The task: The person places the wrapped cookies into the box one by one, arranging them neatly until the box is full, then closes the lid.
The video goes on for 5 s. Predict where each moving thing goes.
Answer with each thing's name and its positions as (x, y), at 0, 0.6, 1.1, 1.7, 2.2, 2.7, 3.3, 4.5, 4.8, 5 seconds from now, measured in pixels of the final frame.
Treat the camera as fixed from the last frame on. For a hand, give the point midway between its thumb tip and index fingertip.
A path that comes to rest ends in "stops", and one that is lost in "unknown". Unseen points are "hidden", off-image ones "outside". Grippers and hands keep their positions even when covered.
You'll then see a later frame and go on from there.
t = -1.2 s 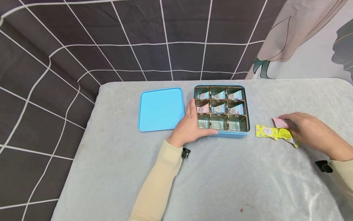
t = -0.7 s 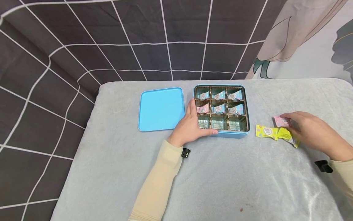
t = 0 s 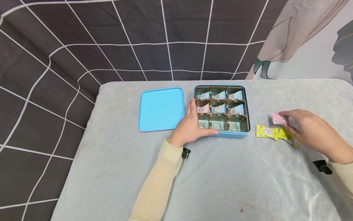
pink wrapped cookie: (281, 119) (275, 117) (267, 115) (255, 114) (244, 116) (232, 114) (218, 116) (205, 120) stops
right hand: (287, 121) (282, 119) (274, 119) (262, 118) (252, 117) (238, 116) (224, 117) (210, 120) (207, 121) (206, 121)

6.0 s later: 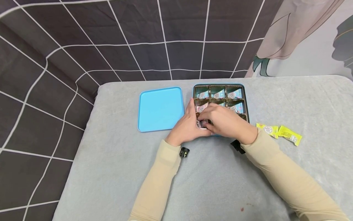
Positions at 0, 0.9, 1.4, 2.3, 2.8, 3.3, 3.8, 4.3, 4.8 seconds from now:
right hand: (205, 122) (205, 120) (210, 121) (232, 116) (251, 119) (262, 122) (269, 128) (270, 130) (271, 131)

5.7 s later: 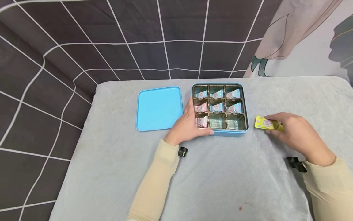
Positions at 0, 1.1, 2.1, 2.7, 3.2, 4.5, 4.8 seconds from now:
yellow wrapped cookie: (267, 123) (262, 120) (256, 114) (245, 115) (235, 117) (222, 120) (220, 122)
right hand: (271, 125) (268, 124) (261, 117) (249, 118) (239, 119) (224, 122) (222, 123)

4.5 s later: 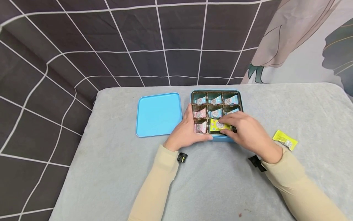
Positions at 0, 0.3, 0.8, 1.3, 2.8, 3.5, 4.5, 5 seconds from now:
right hand: (222, 127) (220, 127) (218, 129) (217, 130) (230, 128) (245, 128) (270, 133) (280, 136)

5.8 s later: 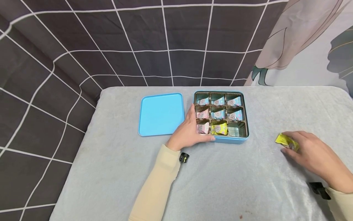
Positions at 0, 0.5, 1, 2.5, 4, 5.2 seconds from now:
yellow wrapped cookie: (287, 142) (288, 142) (288, 142) (284, 134) (276, 129) (264, 125)
right hand: (287, 142) (290, 144) (291, 143) (288, 133) (280, 130) (269, 126)

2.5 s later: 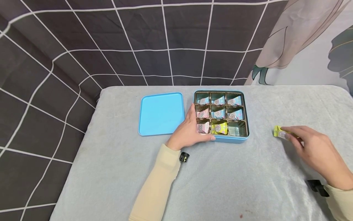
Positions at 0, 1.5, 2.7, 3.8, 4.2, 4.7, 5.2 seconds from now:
yellow wrapped cookie: (285, 134) (276, 129) (265, 125) (251, 125) (248, 127) (243, 128) (239, 129)
right hand: (289, 132) (280, 129) (269, 125) (255, 127) (251, 129) (245, 130) (242, 130)

